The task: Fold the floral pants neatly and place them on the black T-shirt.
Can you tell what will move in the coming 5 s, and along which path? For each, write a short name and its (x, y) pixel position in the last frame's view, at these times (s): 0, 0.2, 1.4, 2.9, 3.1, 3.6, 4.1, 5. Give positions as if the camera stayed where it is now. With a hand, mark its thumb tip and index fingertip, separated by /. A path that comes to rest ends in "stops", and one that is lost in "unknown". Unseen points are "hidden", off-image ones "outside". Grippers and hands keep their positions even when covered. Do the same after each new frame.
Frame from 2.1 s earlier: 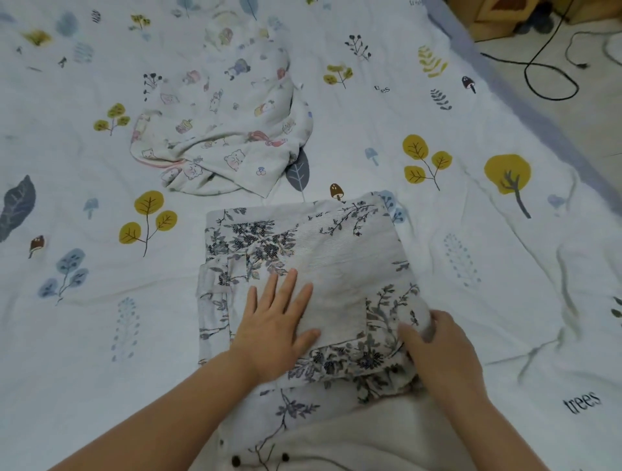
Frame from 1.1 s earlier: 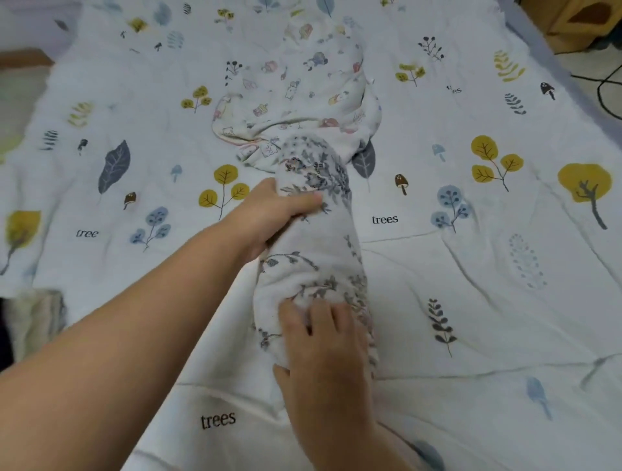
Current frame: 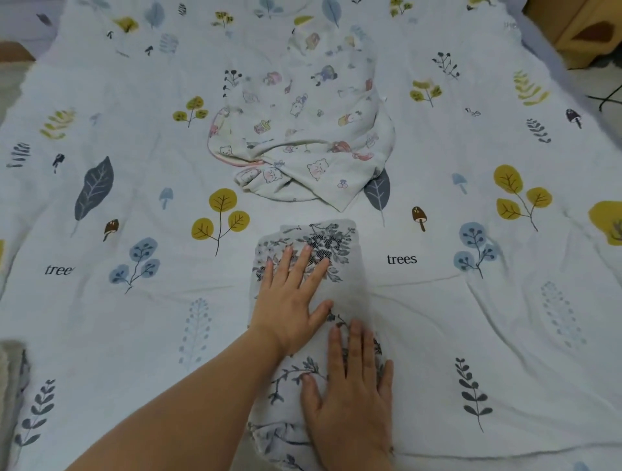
gray floral pants: (316, 340) (316, 338) (299, 341) (48, 398) (53, 394) (102, 377) (113, 385) (106, 378)
left hand: (332, 293)/(322, 254) (332, 297)/(327, 253) (310, 260)/(272, 243) unknown
right hand: (303, 374)/(335, 330) (306, 376)/(337, 334) (348, 414)/(387, 386) unknown

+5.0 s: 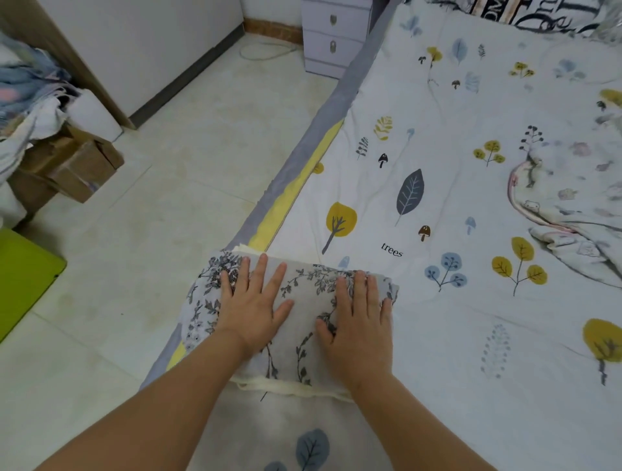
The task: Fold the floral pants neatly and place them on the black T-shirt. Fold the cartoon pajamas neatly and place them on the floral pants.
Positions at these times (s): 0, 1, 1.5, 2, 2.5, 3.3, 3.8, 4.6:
gray floral pants: (296, 319) (248, 270) stops
white cartoon pajama top with pink trim: (573, 204) (573, 204) (573, 204) (573, 204) (575, 209) outside outside outside
left hand: (293, 296)/(279, 256) outside outside outside (605, 255)/(613, 224) outside unknown
right hand: (320, 316)/(344, 288) outside outside outside outside outside unknown

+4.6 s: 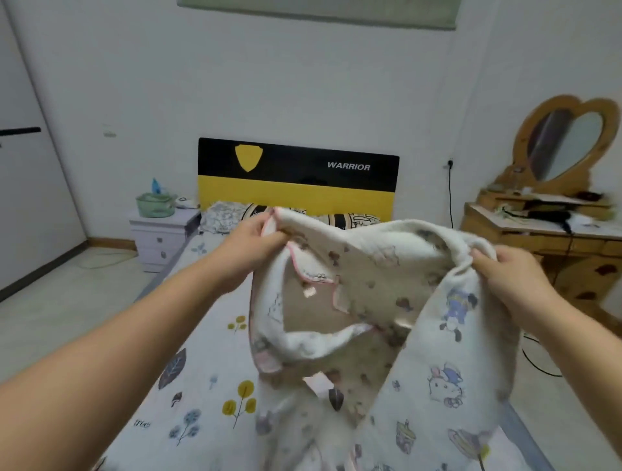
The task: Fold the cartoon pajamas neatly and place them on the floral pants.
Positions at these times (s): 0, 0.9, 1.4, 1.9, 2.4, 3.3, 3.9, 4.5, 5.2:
white cartoon pajama top with pink trim: (374, 350) (322, 394) (340, 402) (309, 373) (325, 374) (325, 402) (328, 409) (340, 424) outside
left hand: (292, 233)/(300, 227) (299, 331)/(278, 339) (309, 344)/(303, 338) (287, 234)/(288, 235) (276, 297)/(285, 292) (289, 293)/(286, 288) (283, 276)/(268, 288) (259, 282)/(250, 300) (290, 319)/(271, 332)
right hand: (467, 250)/(457, 260) (346, 282)/(349, 292) (369, 281)/(367, 290) (372, 283)/(384, 282) (422, 249)/(413, 235) (408, 321)/(409, 338) (418, 336)/(417, 345) (454, 304)/(480, 338) (399, 331)/(427, 358)

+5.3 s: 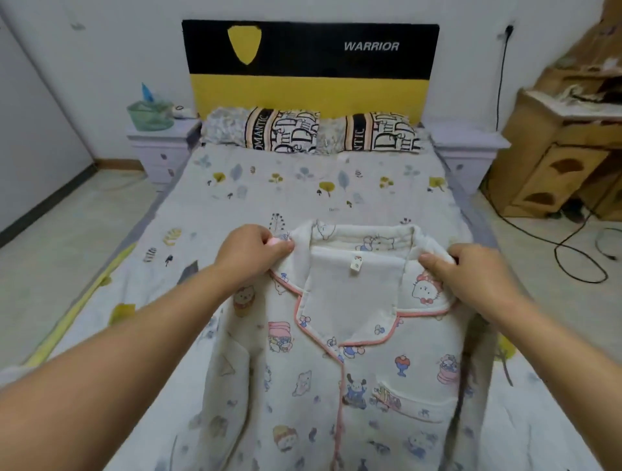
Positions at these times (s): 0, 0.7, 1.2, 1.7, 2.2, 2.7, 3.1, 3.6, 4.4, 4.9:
white cartoon pajama top with pink trim: (345, 379) (341, 340) (339, 355) (339, 354) (334, 373) (325, 374) (324, 384) (312, 390) (310, 390) (311, 374)
left hand: (293, 240)/(273, 258) (296, 263)/(292, 268) (324, 304)/(315, 285) (311, 304)/(302, 296) (257, 385)/(255, 381) (194, 321)/(179, 314) (221, 403)/(223, 398) (231, 447)/(228, 462) (202, 367)/(194, 372) (267, 347)/(273, 351)
right hand: (419, 250)/(446, 277) (376, 270)/(382, 277) (354, 304)/(366, 285) (341, 318)/(350, 296) (306, 374)/(309, 353) (271, 385)/(286, 352) outside/(246, 452) (243, 391)/(238, 397) (222, 405)/(240, 384) (304, 398)/(290, 380)

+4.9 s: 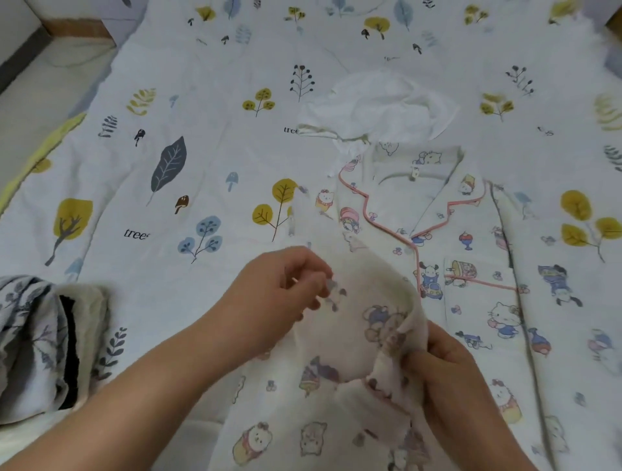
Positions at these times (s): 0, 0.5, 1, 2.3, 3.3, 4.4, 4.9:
white cartoon pajama top with pink trim: (418, 325) (418, 325) (412, 322) (419, 326) (433, 335) (407, 340) (406, 334)
left hand: (320, 271)/(336, 280) (322, 224)/(310, 234) (304, 223)/(288, 219) (496, 316)/(494, 296) (385, 298)/(379, 317) (353, 402)/(346, 374) (352, 381)/(311, 378)
right hand: (391, 359)/(369, 332) (426, 363)/(437, 334) (457, 369)/(470, 356) (582, 356)/(603, 344) (486, 378)/(470, 341) (469, 326)/(448, 302) (526, 322)/(534, 299)

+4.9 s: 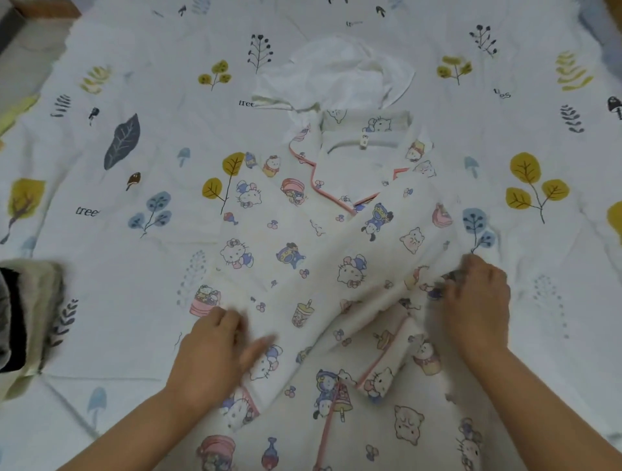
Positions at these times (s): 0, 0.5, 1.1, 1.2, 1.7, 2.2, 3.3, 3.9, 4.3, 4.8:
white cartoon pajama top with pink trim: (335, 296) (347, 294) (365, 278) (366, 273) (357, 259) (355, 272) (343, 323) (329, 334) (357, 284) (371, 207)
left hand: (273, 339)/(241, 339) (240, 310)/(237, 303) (287, 275)/(278, 263) (279, 297)/(281, 272) (291, 248)/(280, 225) (317, 294)/(308, 254) (196, 387)/(186, 347) (153, 371)/(167, 367) (180, 289)/(203, 259) (244, 114)/(249, 114)
right hand: (454, 282)/(466, 260) (469, 282)/(484, 262) (502, 213)/(501, 197) (485, 187)/(486, 152) (407, 196)/(430, 157) (365, 267)/(385, 232) outside/(486, 429) outside (536, 371)/(517, 347) (513, 137)/(515, 148)

